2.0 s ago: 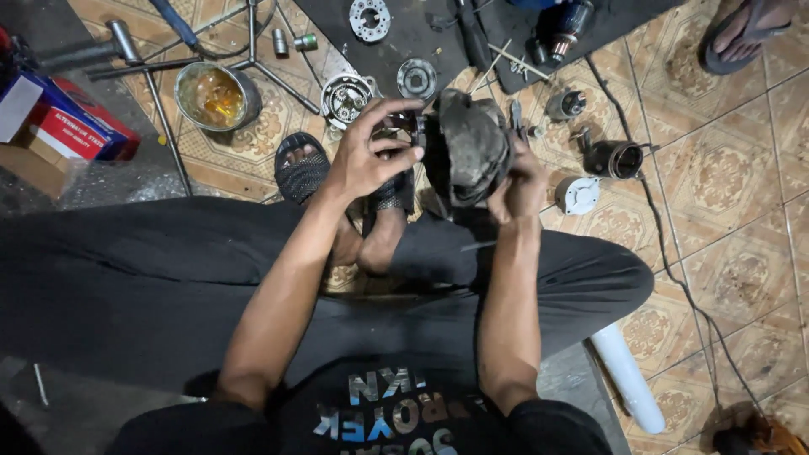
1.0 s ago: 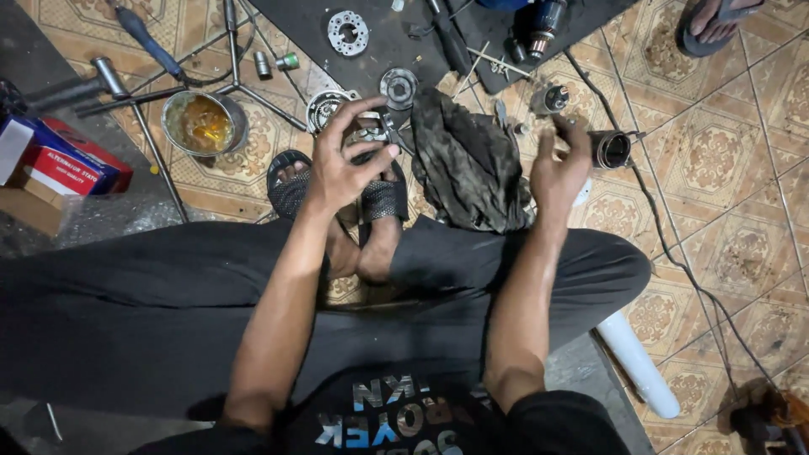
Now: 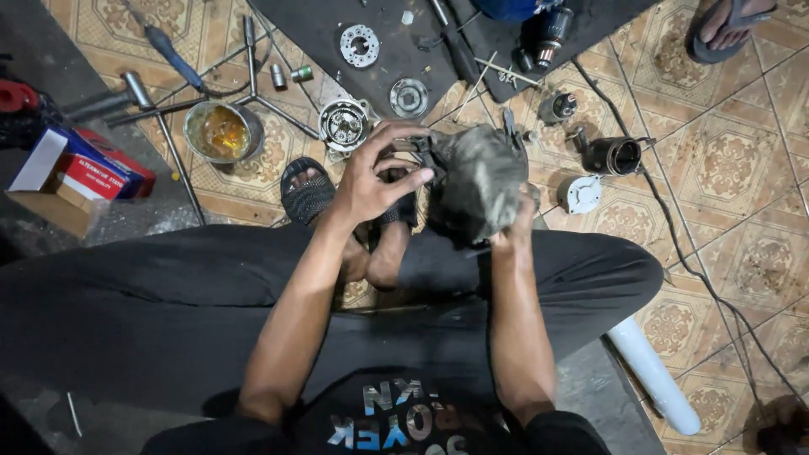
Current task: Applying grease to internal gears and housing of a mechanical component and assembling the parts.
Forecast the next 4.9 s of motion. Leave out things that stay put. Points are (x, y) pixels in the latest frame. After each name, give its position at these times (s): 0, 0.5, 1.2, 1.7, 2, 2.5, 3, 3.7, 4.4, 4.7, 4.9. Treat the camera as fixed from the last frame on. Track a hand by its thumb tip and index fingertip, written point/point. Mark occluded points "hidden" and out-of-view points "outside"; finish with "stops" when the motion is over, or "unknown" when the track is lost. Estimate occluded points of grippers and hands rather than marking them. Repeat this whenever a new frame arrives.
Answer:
dark metal ring gear: (411, 154) (425, 167) (430, 174) (429, 171) (420, 168) (416, 164) (416, 163) (410, 162) (423, 175) (429, 189) (428, 192)
left hand: (432, 176)/(428, 134) (436, 184)/(449, 156) (438, 163)/(440, 161) (435, 152)/(440, 152) (415, 145)/(423, 143) (414, 143)/(415, 141) (415, 142)/(414, 141) (395, 138)/(399, 134) (425, 157)/(429, 134) (436, 184)/(436, 176) (441, 186)/(435, 180)
right hand: (504, 157)/(501, 150) (451, 174)/(450, 173) (457, 179)/(459, 185) (457, 173)/(454, 172) (456, 184)/(455, 179) (463, 169)/(458, 180) (454, 175)/(457, 173) (430, 190)/(435, 185) (450, 173)/(449, 182) (442, 170)/(443, 184) (444, 179)/(450, 189)

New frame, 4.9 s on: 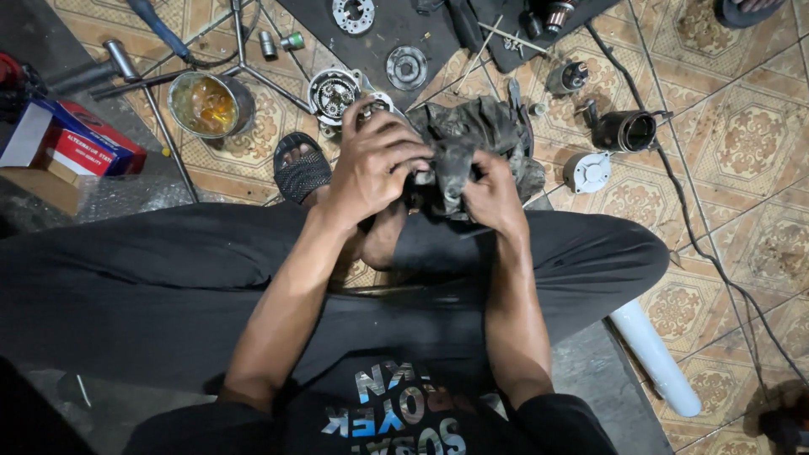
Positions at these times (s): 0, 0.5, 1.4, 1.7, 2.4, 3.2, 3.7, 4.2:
dark metal ring gear: (421, 171) (420, 163) (423, 153) (414, 136) (430, 149) (434, 152) (426, 151) (418, 159)
left hand: (434, 165)/(428, 158) (426, 153)/(420, 146) (423, 139)/(419, 133) (397, 120)/(394, 113) (422, 131)/(418, 126) (428, 135)/(421, 129) (419, 131)/(414, 127) (416, 140)/(417, 140)
right hand: (437, 156)/(445, 167) (450, 165)/(458, 173) (448, 155)/(447, 167) (455, 145)/(448, 147) (451, 166)/(448, 160) (464, 154)/(454, 156) (464, 151)/(458, 170) (446, 150)/(444, 159)

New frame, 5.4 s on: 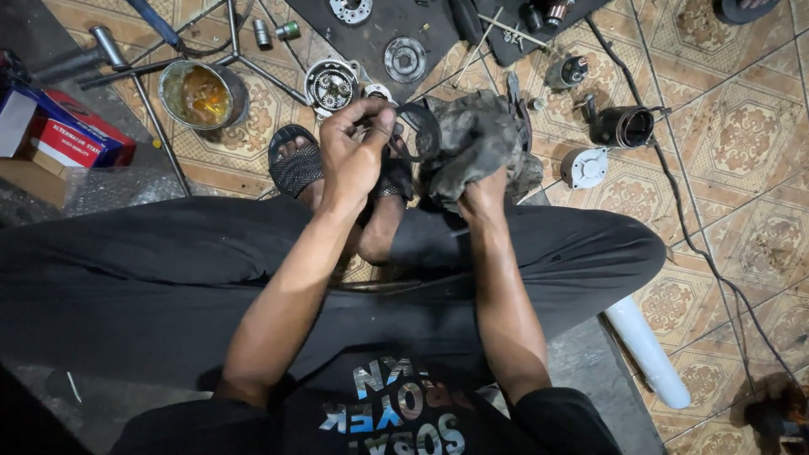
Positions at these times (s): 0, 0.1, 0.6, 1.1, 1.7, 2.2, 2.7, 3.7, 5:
dark metal ring gear: (415, 133) (420, 136) (431, 146) (423, 149) (418, 124) (426, 129) (432, 139) (420, 143) hidden
left hand: (387, 107)/(393, 109) (395, 113)/(399, 113) (407, 121)/(416, 121) (408, 125)/(411, 121) (391, 111)/(391, 107) (406, 122)/(402, 117) (424, 130)/(418, 125) (423, 134)/(418, 134) (423, 146)/(423, 137)

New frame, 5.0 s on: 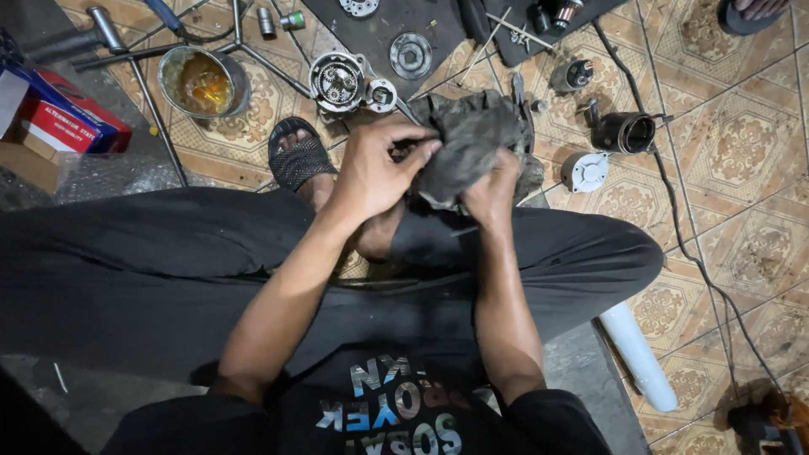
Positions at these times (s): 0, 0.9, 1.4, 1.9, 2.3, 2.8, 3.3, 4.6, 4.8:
dark metal ring gear: hidden (429, 136) (417, 123) (420, 130) (419, 138) (380, 127) hidden (397, 132) (398, 128)
left hand: (434, 146)/(435, 136) (416, 123)/(423, 116) (405, 109)/(407, 99) (403, 104)/(407, 100) (406, 104)/(417, 104) (352, 85)/(383, 94) (370, 98)/(396, 103) (377, 94)/(419, 81) (375, 93)/(418, 78)
right hand: (452, 154)/(458, 167) (452, 144)/(458, 145) (435, 143)/(437, 140) (450, 140)/(450, 132) (453, 141)/(449, 154) (478, 133)/(474, 121) (403, 152)/(402, 170) (519, 134)/(499, 115) (435, 139)/(464, 105)

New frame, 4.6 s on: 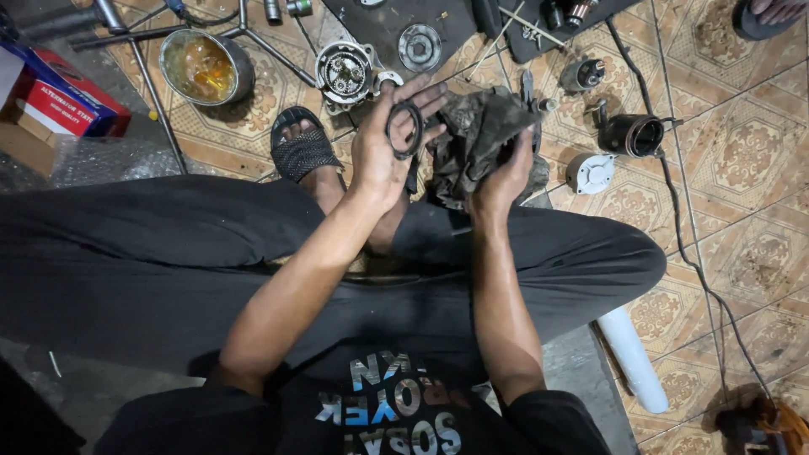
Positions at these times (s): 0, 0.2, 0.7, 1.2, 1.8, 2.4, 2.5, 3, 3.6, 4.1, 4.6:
dirty grey rag: (483, 139) (483, 135) (482, 142) (481, 143) (473, 144) (474, 146) (473, 146) (475, 145) (462, 144) (484, 144) (482, 147)
dark metal ring gear: (404, 129) (406, 126) (397, 125) (397, 123) (381, 120) (384, 123) (381, 121) (398, 126) (408, 132) hidden hidden
left hand: (385, 89)/(428, 78) (384, 90)/(428, 74) (359, 104)/(417, 82) (351, 97)/(413, 82) (331, 86)/(392, 74) (337, 91)/(403, 75) (329, 88)/(401, 73) (364, 103)/(429, 81) (388, 99)/(403, 75) (377, 84)/(397, 86) (371, 82)/(383, 84)
right hand: (528, 136)/(508, 115) (443, 138)/(472, 104) (421, 168)/(406, 147) (413, 167)/(406, 161) (405, 173)/(399, 175) (410, 180)/(411, 181) (413, 173)/(412, 182) (413, 168)/(403, 158) (469, 131)/(458, 125) (420, 153)/(407, 131) (420, 147)/(411, 133)

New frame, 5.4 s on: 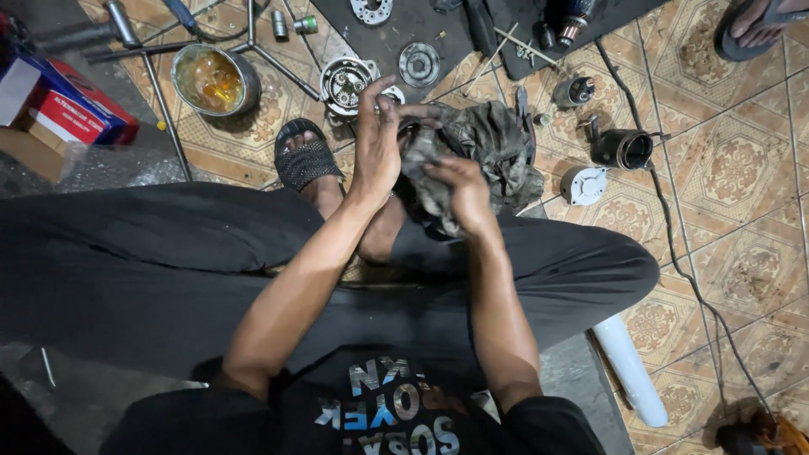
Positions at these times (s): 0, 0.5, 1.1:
dark metal ring gear: (404, 134) (389, 129) (428, 130)
left hand: (386, 106)/(397, 83) (342, 86)/(381, 64) (393, 102)/(395, 81)
right hand: (425, 169)/(421, 167) (509, 149)/(552, 123) (452, 136)/(454, 125)

